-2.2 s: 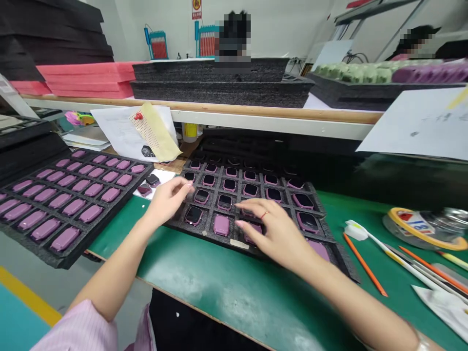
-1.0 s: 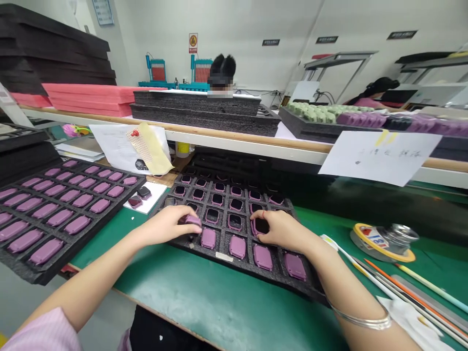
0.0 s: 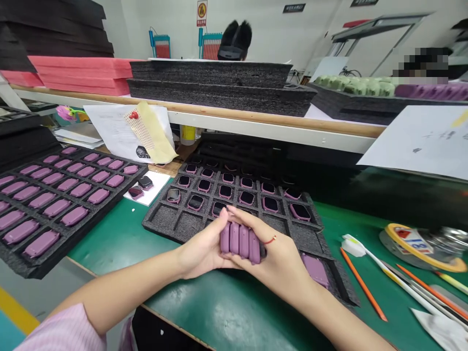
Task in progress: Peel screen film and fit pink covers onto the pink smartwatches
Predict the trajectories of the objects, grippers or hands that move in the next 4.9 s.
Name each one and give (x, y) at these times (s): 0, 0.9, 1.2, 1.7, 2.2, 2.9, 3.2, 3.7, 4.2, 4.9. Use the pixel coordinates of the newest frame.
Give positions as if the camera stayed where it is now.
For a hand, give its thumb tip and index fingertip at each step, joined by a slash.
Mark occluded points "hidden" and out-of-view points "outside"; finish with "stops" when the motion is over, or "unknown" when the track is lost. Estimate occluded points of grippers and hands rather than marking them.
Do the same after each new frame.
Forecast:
pink smartwatch: (254, 247) (264, 250) (261, 252) (258, 255) (260, 256) (259, 251) (264, 254) (267, 255) (267, 254) (254, 256)
pink smartwatch: (244, 242) (254, 247) (251, 249) (247, 252) (249, 254) (248, 247) (253, 251) (255, 251) (255, 252) (242, 253)
pink smartwatch: (235, 238) (245, 239) (241, 243) (236, 249) (238, 252) (239, 240) (243, 244) (245, 245) (245, 244) (233, 248)
pink smartwatch: (225, 237) (233, 238) (230, 242) (224, 251) (225, 256) (228, 238) (231, 242) (233, 239) (231, 240) (222, 245)
left hand: (234, 208)/(253, 239) (256, 239)/(255, 250) (265, 277)/(263, 252) (265, 280)/(261, 242) (267, 279)/(270, 253) (248, 245)/(243, 208) (225, 210)/(246, 212) (253, 245)/(250, 242) (253, 250)/(248, 236) (266, 280)/(256, 239)
right hand: (229, 246)/(228, 208) (227, 254)/(249, 200) (228, 256)/(248, 203) (278, 226)/(253, 193) (226, 268)/(230, 204) (227, 253)/(253, 193) (227, 257)/(260, 196) (228, 259)/(259, 199) (230, 259)/(254, 200) (226, 260)/(242, 210)

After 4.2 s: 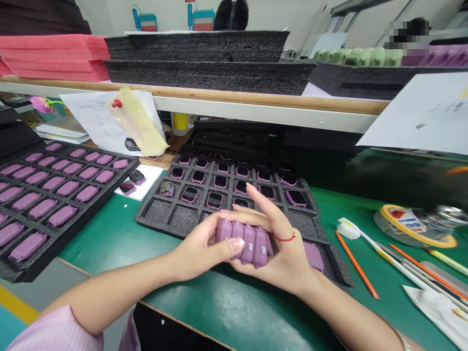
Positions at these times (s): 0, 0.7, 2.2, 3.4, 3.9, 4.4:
pink smartwatch: (260, 247) (247, 249) (240, 237) (232, 243) (231, 239) (231, 238)
pink smartwatch: (249, 244) (235, 245) (225, 237) (212, 239) stops
pink smartwatch: (237, 238) (225, 242) (215, 235) (203, 236) (202, 233) (204, 236)
pink smartwatch: (224, 233) (214, 239) (207, 233) (196, 231) stops
left hand: (246, 242)/(242, 227) (261, 272)/(250, 230) (236, 224)/(251, 229) (215, 224)/(245, 226) (220, 229)/(238, 224) (218, 216)/(245, 233)
right hand: (223, 252)/(246, 190) (219, 253)/(233, 201) (223, 252)/(224, 204) (279, 253)/(267, 245) (232, 266)/(220, 242) (231, 251)/(231, 219)

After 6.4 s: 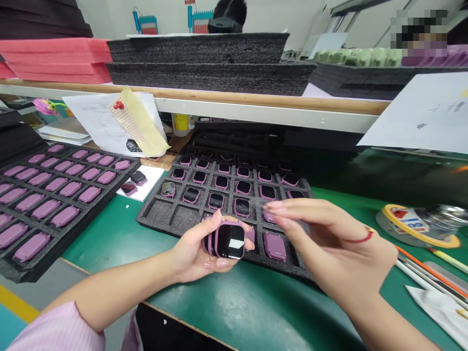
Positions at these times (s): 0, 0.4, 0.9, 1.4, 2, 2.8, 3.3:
pink smartwatch: (230, 240) (231, 241) (229, 240) (236, 241) (268, 235) (327, 224) (308, 219)
pink smartwatch: (215, 241) (214, 241) (212, 240) (216, 236) (218, 233) (231, 232) (233, 242)
pink smartwatch: (208, 241) (207, 240) (206, 238) (208, 233) (208, 228) (217, 233) (218, 245)
left hand: (226, 210)/(247, 231) (224, 209)/(246, 233) (224, 209)/(245, 235) (227, 211)/(239, 234) (233, 215)/(233, 222) (234, 206)/(245, 226) (236, 215)/(252, 239)
right hand: (275, 217)/(273, 216) (262, 273)/(231, 267) (269, 238)/(247, 223) (231, 253)/(232, 220) (263, 244)/(264, 217) (285, 224)/(278, 208) (316, 223)/(295, 214)

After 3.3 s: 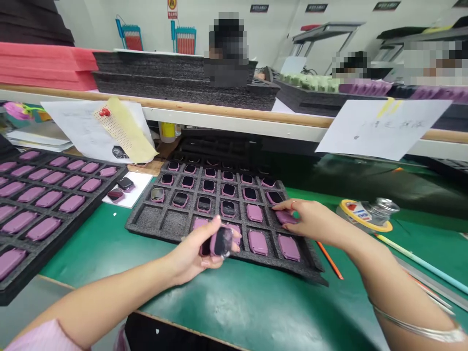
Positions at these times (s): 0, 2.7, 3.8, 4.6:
pink smartwatch: (285, 216) hidden (49, 159) (49, 159)
pink smartwatch: (222, 241) (142, 182) (219, 233) (221, 237)
pink smartwatch: (208, 245) hidden (200, 237) (200, 235)
left hand: (224, 215)/(238, 237) (124, 160)/(133, 171) (210, 203)/(230, 228) (210, 203)/(233, 229)
right hand: (291, 219)/(274, 213) (179, 262)/(169, 265) (251, 199)/(255, 210) (219, 232)/(214, 215)

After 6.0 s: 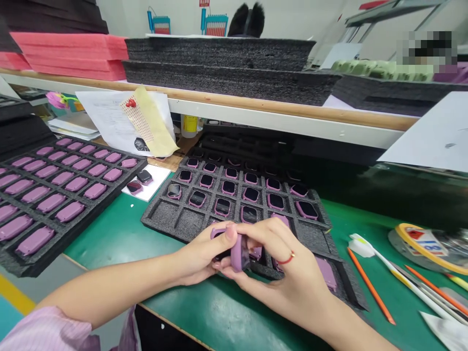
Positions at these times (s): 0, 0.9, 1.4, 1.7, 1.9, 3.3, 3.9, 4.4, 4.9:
pink smartwatch: (238, 252) (189, 221) stops
pink smartwatch: (221, 244) (236, 293) (237, 268) (237, 252) (238, 244) (237, 250) (237, 249) (237, 249) (233, 246)
left hand: (238, 221)/(243, 249) (269, 326)/(251, 334) unknown
right hand: (230, 260)/(233, 225) (184, 226)/(188, 211) unknown

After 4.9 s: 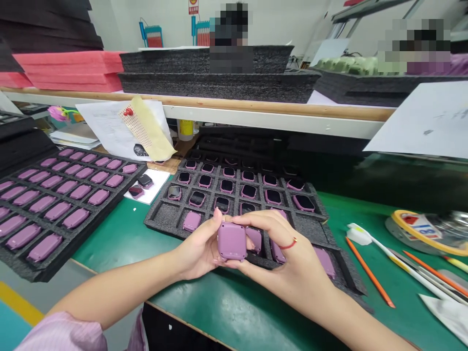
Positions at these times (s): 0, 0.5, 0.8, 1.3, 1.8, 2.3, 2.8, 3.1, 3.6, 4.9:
pink smartwatch: (232, 241) (172, 200) (164, 213) stops
stack of pink smartwatches: hidden hidden hidden (244, 206) (226, 202) (293, 203) (245, 230) (240, 234) (257, 245) (258, 245)
left hand: (224, 208)/(244, 231) (180, 189)/(182, 193) (170, 200)/(172, 202) (185, 188)/(178, 191) (206, 201)/(197, 194) (240, 187)/(226, 194) (243, 205)/(247, 220) (236, 201)/(253, 224) (243, 219)/(259, 220) (244, 221)/(260, 228)
right hand: (227, 253)/(231, 224) (274, 211)/(265, 202) (276, 218)/(264, 207) (234, 209)/(235, 199) (218, 207)/(219, 195) (288, 215)/(287, 183) (256, 239)/(244, 208) (245, 242)/(235, 208) (232, 253)/(249, 198) (230, 260)/(257, 194)

